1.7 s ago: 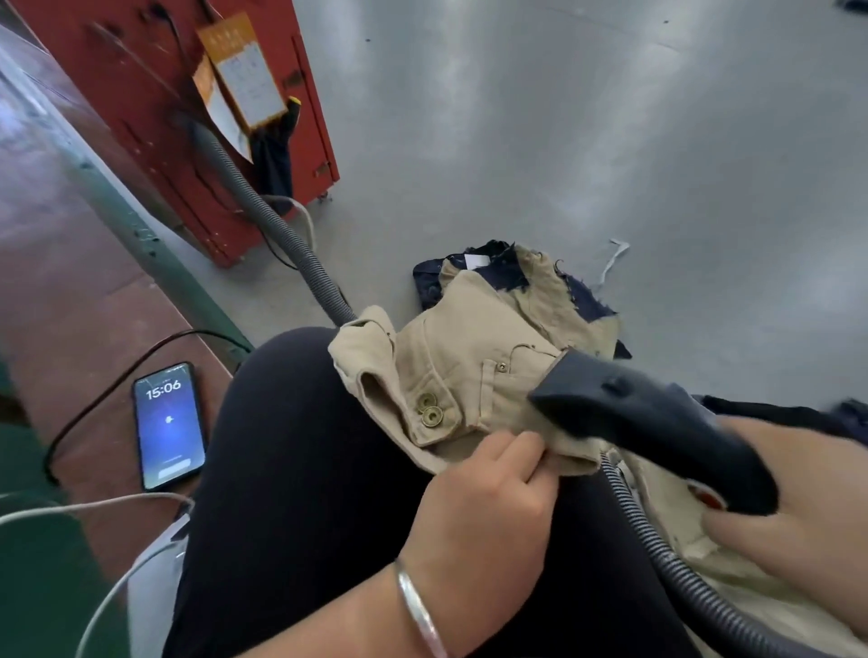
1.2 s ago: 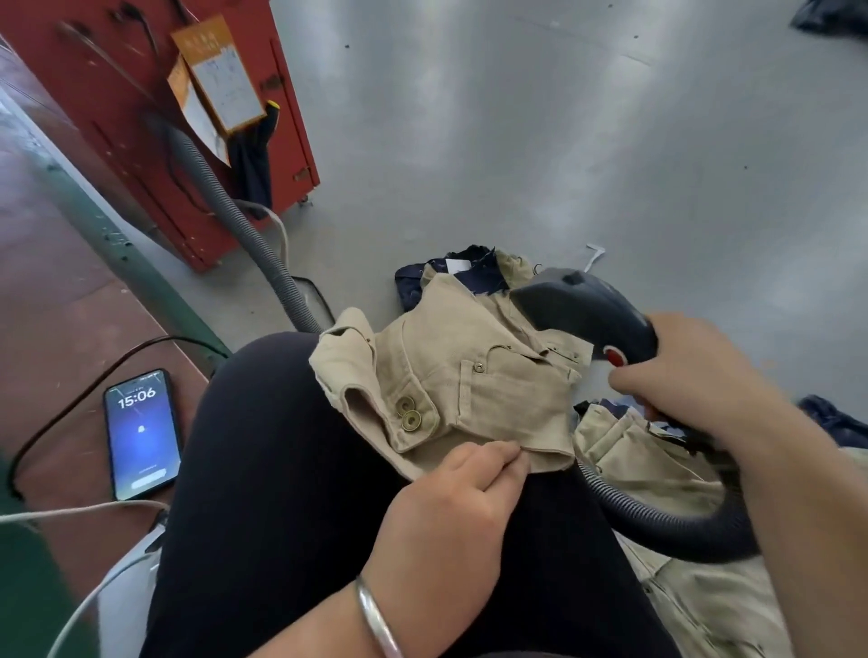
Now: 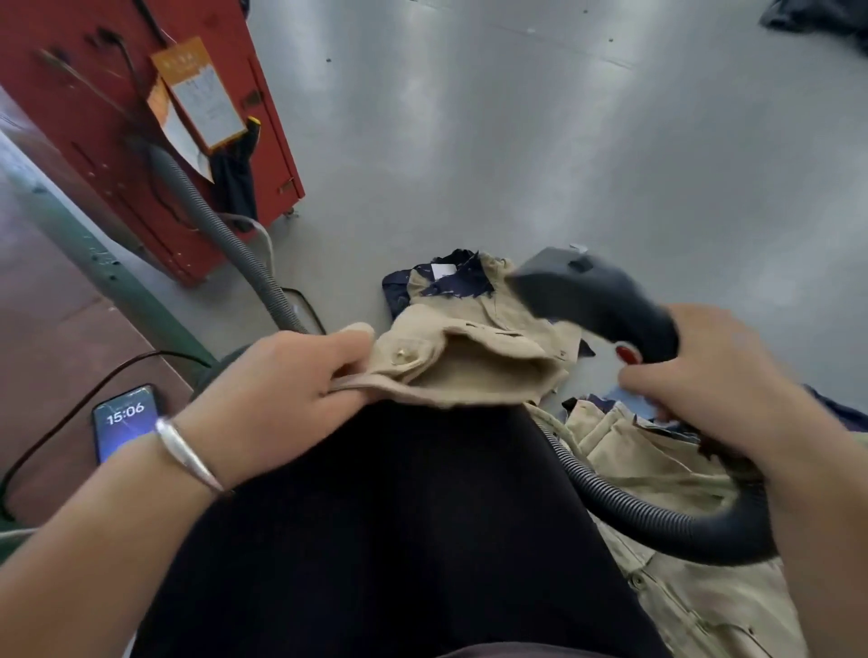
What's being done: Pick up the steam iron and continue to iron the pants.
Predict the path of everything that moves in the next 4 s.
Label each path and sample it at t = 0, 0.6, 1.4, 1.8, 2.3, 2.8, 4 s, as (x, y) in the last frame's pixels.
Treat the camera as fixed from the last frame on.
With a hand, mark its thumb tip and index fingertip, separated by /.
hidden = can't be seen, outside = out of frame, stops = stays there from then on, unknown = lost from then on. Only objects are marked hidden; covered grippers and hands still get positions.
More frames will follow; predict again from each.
black handheld steam iron with hose: (594, 296) (666, 395) (639, 353) (566, 336) (668, 294) (646, 329) (530, 317)
khaki shorts with navy trim: (454, 355) (430, 365) (417, 352) (421, 311) (433, 370) (432, 359) (422, 370)
left hand: (377, 384)/(345, 379) (483, 418)/(469, 409) (451, 376)/(432, 376) (391, 312)/(416, 308) (424, 231)/(371, 275) (568, 422)/(458, 385) (431, 419)/(437, 388)
right hand: (618, 377)/(636, 365) (710, 506)/(672, 427) (653, 431)/(676, 427) (588, 387)/(591, 374) (685, 377)/(702, 365) (652, 426)/(672, 405) (566, 368)/(572, 357)

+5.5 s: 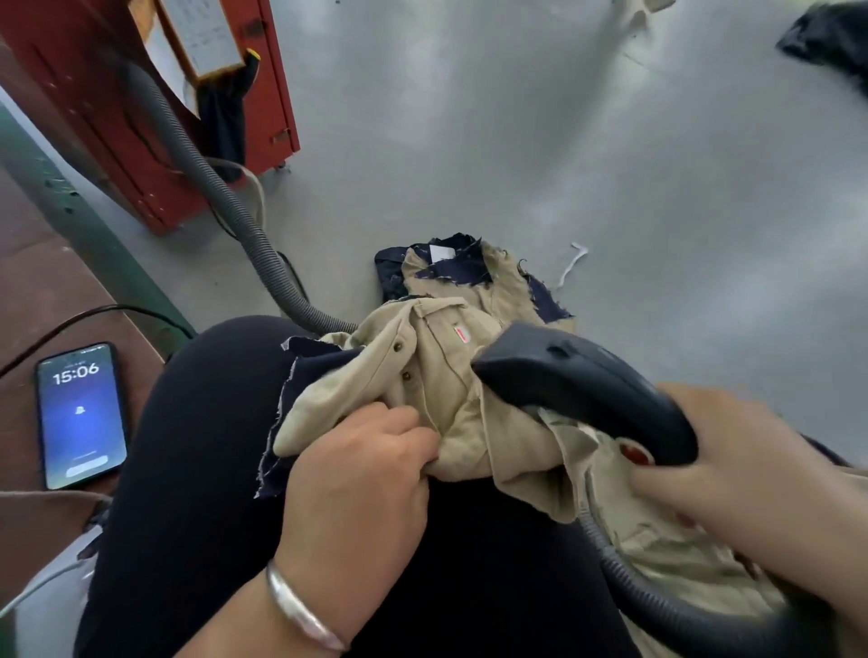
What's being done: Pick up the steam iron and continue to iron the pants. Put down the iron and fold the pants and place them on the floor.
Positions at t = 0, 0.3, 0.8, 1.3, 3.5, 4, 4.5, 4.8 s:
black handheld steam iron with hose: (583, 384) (482, 270) (530, 266) (545, 284) hidden outside stops
khaki shorts with navy trim: (427, 387) (424, 389) (440, 393) (432, 352) hidden hidden (639, 404) (419, 378)
left hand: (409, 477)/(421, 484) (401, 486)/(416, 483) (411, 469)/(425, 464) (396, 382)/(401, 367) unknown
right hand: (618, 475)/(629, 460) (523, 324)/(526, 314) (556, 338)/(571, 323) (576, 378)/(600, 361) unknown

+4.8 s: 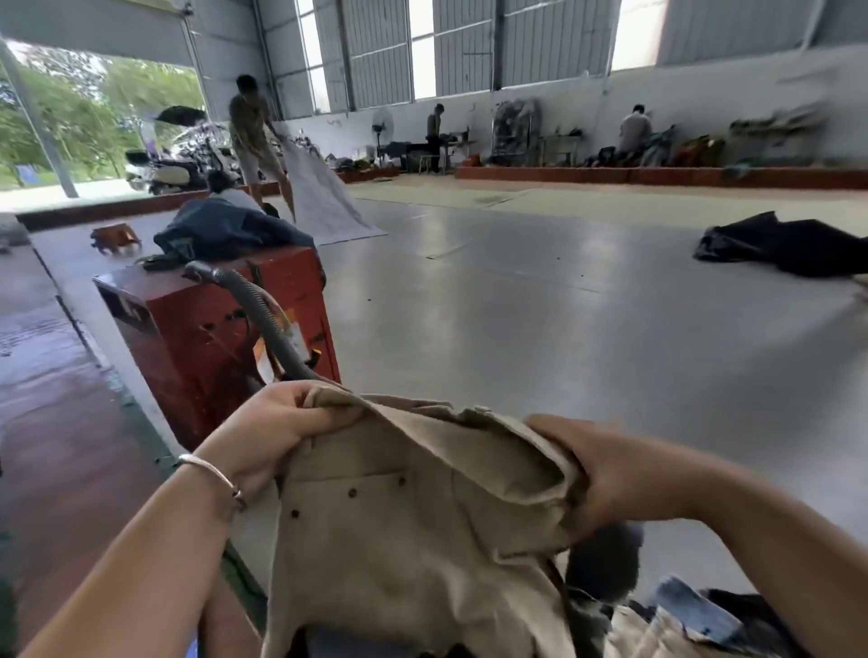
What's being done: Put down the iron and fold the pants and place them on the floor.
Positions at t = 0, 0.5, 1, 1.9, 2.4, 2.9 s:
khaki shorts with navy trim: (414, 529) (455, 367) (524, 439) outside outside outside
left hand: (363, 424)/(367, 408) (323, 344)/(346, 332) (440, 349)/(452, 354) (693, 635)/(713, 650) outside outside
right hand: (541, 526)/(509, 461) (545, 329)/(547, 360) (626, 397)/(612, 401) outside outside outside

